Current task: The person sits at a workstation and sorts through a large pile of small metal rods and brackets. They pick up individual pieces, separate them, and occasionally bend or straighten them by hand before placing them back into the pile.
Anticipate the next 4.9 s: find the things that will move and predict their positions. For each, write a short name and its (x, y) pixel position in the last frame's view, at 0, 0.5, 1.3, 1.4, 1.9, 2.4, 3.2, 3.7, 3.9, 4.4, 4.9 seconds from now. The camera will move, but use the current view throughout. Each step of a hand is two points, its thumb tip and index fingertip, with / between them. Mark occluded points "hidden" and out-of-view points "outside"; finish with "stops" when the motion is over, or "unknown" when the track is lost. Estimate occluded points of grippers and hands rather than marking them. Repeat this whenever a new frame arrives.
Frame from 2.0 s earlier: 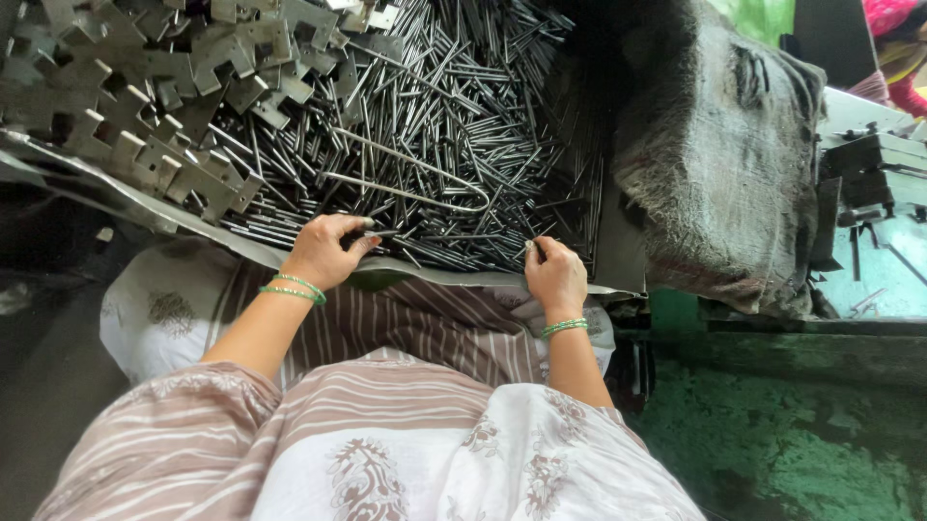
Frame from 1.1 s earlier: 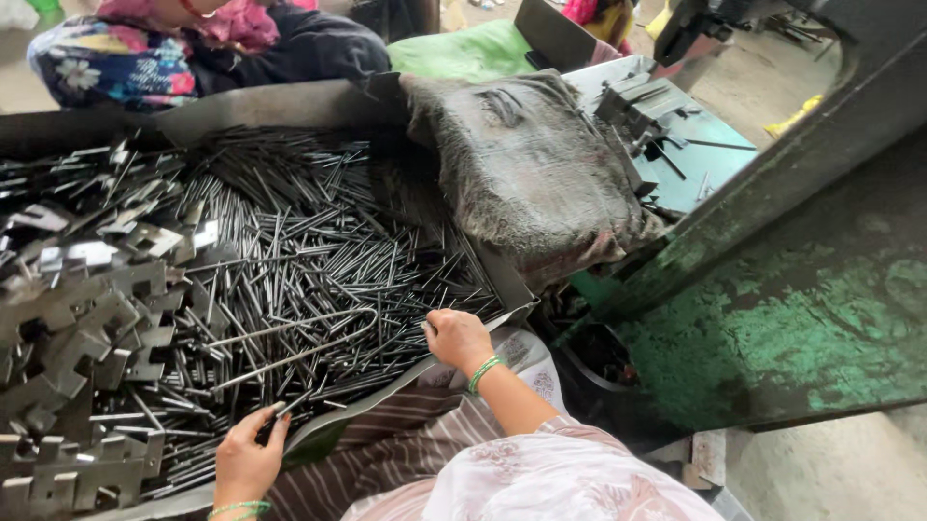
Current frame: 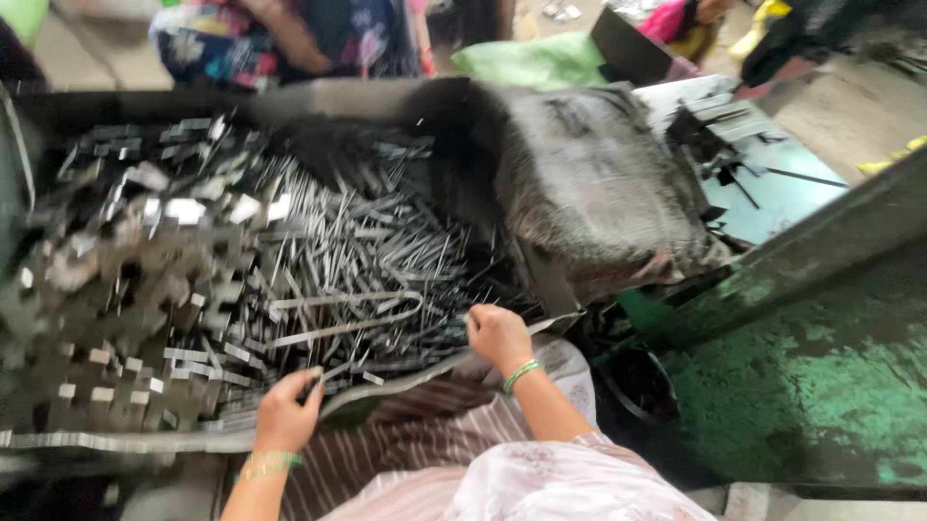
U-shaped bent metal rod: (349, 313) (349, 313) (330, 324) (329, 322) (336, 273) (377, 264) (508, 245) (335, 355) (361, 337) (477, 269) (439, 279)
left hand: (320, 386)/(316, 372) (327, 383)/(322, 371) (320, 392)/(316, 381) (318, 395)/(313, 384) (314, 395)/(309, 389) (313, 396)/(308, 387) (333, 378)/(325, 350) (354, 364)/(319, 312) (380, 332)/(343, 289) (499, 287)/(510, 246) (488, 288)/(476, 236)
right hand: (467, 317)/(476, 323) (478, 316)/(483, 313) (398, 334)/(355, 293) (399, 330)/(354, 291) (405, 280)/(372, 236) (428, 277)/(395, 235) (547, 271)/(538, 220) (371, 372)/(354, 347) (389, 346)/(373, 324) (515, 291)/(509, 274) (499, 293)/(488, 269)

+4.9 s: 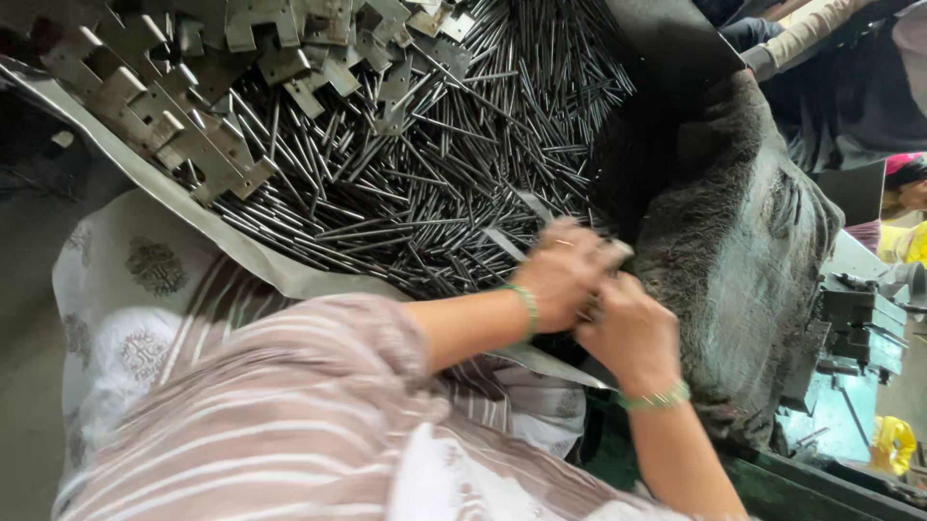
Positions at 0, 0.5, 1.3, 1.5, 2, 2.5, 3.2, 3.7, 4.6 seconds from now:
U-shaped bent metal rod: (558, 263) (488, 239) (644, 308) (545, 250) (449, 212) (547, 215) (476, 290) (457, 218) (602, 309)
left hand: (580, 298)/(620, 249) (499, 251)/(499, 193) (649, 341)/(702, 303) (564, 268)/(604, 222) (454, 206)/(432, 148) (565, 256)/(599, 202) (511, 327)/(528, 253) (474, 230)/(445, 173) (599, 332)/(613, 298)
right hand: (593, 318)/(603, 289) (499, 262)/(495, 230) (668, 365)/(688, 315) (582, 308)/(586, 256) (465, 218)/(450, 182) (575, 259)/(587, 207) (536, 318)/(523, 272) (462, 204)/(475, 201) (621, 367)/(634, 322)

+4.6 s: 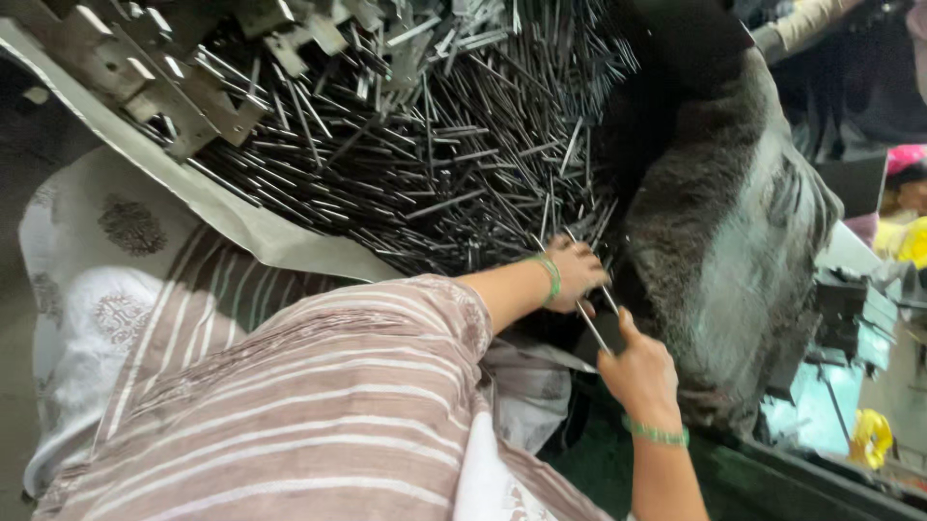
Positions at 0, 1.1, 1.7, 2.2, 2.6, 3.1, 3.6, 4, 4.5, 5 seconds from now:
U-shaped bent metal rod: (588, 295) (436, 231) (346, 235) (438, 217) (431, 216) (462, 293) (448, 195) (557, 252) (621, 325) (483, 210)
left hand: (585, 319)/(601, 285) (438, 227)/(430, 198) (347, 229)/(340, 207) (438, 214)/(449, 183) (433, 223)/(431, 189) (476, 310)/(450, 267) (463, 247)/(461, 163) (564, 293)/(570, 228) (616, 345)/(648, 290) (475, 224)/(486, 165)
right hand: (605, 355)/(621, 309) (444, 270)/(449, 219) (385, 299)/(386, 225) (469, 266)/(475, 198) (465, 263)/(467, 202) (510, 336)/(491, 272) (481, 227)/(486, 160) (568, 291)/(584, 230) (652, 379)/(654, 325) (514, 245)/(495, 184)

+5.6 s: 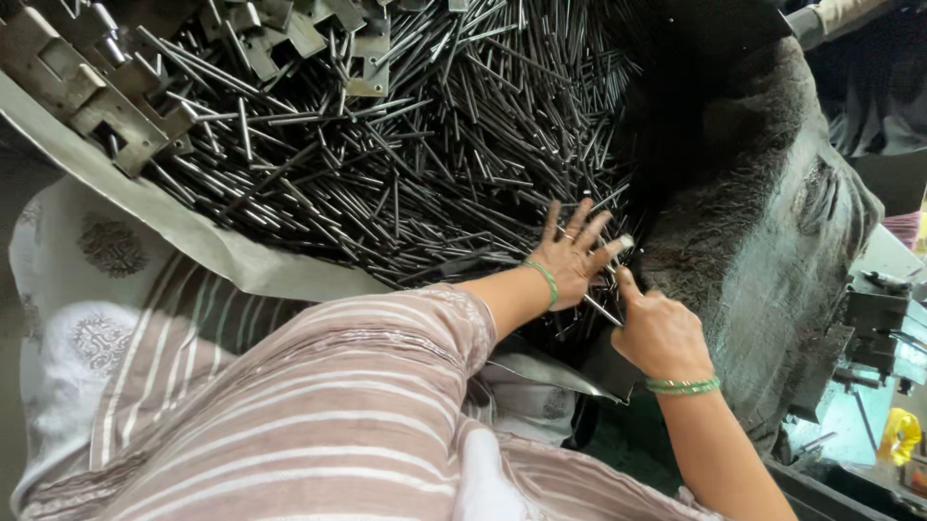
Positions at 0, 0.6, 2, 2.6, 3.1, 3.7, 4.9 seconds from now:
U-shaped bent metal rod: (597, 287) (637, 305) (629, 277) (420, 239) (526, 255) (587, 273) (473, 233)
left hand: (604, 279)/(627, 241) (649, 315)/(686, 284) (645, 293)/(673, 265) (427, 235)/(416, 180) (526, 250)/(540, 218) (596, 291)/(621, 273) (460, 227)/(468, 212)
right hand: (629, 330)/(626, 267) (686, 372)/(691, 307) (664, 327)/(677, 280) (451, 263)/(425, 210) (546, 288)/(538, 225) (614, 336)/(630, 288) (494, 269)/(487, 239)

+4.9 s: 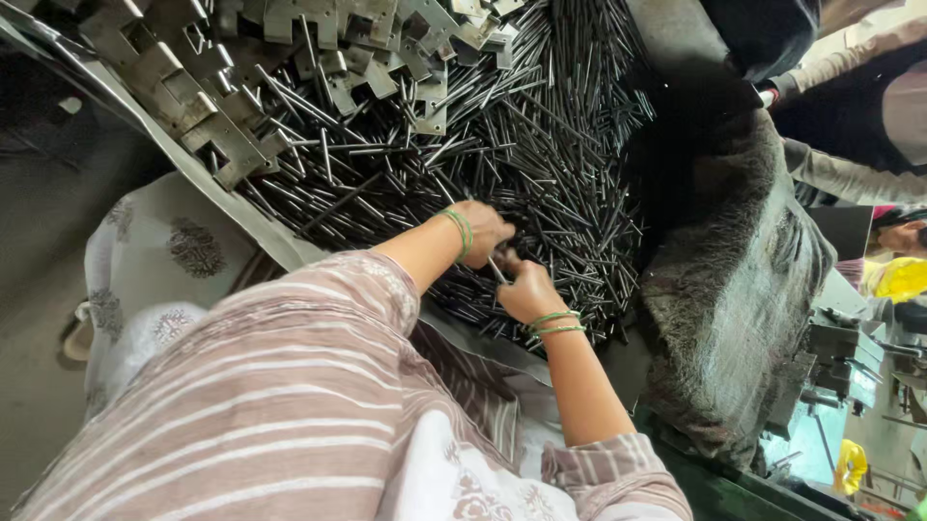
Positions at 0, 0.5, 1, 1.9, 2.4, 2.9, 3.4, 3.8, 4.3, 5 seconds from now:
U-shaped bent metal rod: (495, 258) (472, 258) (417, 264) (397, 259) (482, 228) (490, 305) (563, 322) (514, 266) (516, 210) (520, 231)
left hand: (485, 252)/(492, 239) (477, 271)/(474, 268) (431, 269)/(425, 267) (399, 253)/(399, 250) (492, 243)/(499, 230) (496, 313)/(485, 298) (581, 358)/(568, 336) (530, 286)/(527, 257) (507, 226)/(483, 217) (494, 249)/(488, 229)
right hand: (513, 291)/(505, 264) (501, 318)/(486, 280) (450, 310)/(435, 265) (411, 299)/(403, 261) (514, 269)/(509, 246) (518, 344)/(493, 311) (602, 378)/(587, 344) (545, 303)/(544, 279) (535, 213)/(543, 183) (498, 220)/(505, 215)

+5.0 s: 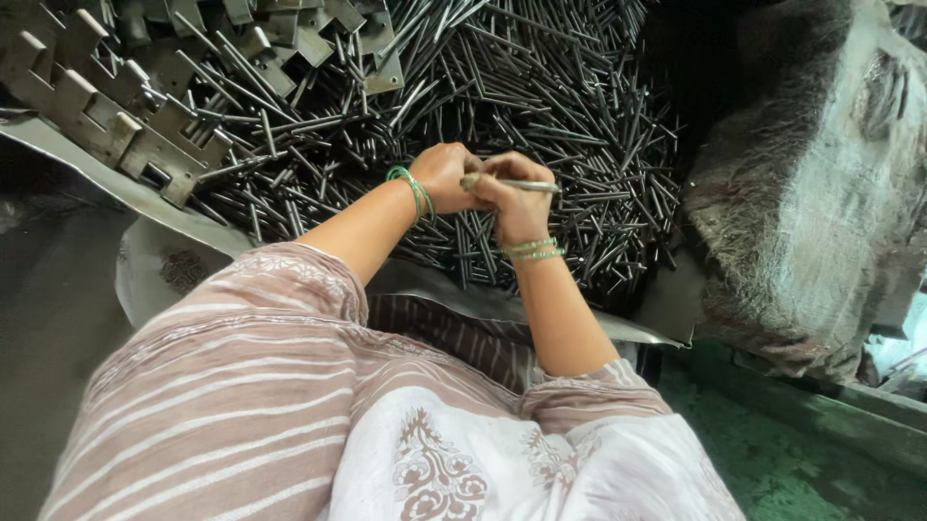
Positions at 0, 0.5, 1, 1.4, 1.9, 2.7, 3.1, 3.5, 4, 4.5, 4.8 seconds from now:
U-shaped bent metal rod: (510, 184) (578, 223) (652, 208) (565, 115) (471, 110) (449, 98) (453, 98) (482, 80) (467, 150) (502, 110) (523, 110)
left hand: (489, 210)/(481, 188) (544, 245)/(530, 225) (585, 230)/(611, 163) (441, 170)/(429, 86) (423, 228)/(406, 140) (402, 194)/(405, 167) (414, 181)/(415, 143) (446, 120)/(449, 74) (489, 133)/(531, 96) (516, 118)/(516, 99) (514, 109)/(531, 106)
right hand: (478, 180)/(483, 172) (549, 216)/(559, 218) (603, 170)/(605, 158) (497, 96)/(560, 99) (454, 89)/(487, 100) (428, 92)/(462, 97) (440, 80)/(471, 79) (473, 24)/(491, 27) (449, 237)/(434, 211) (424, 139)/(403, 153) (468, 102)/(441, 101)

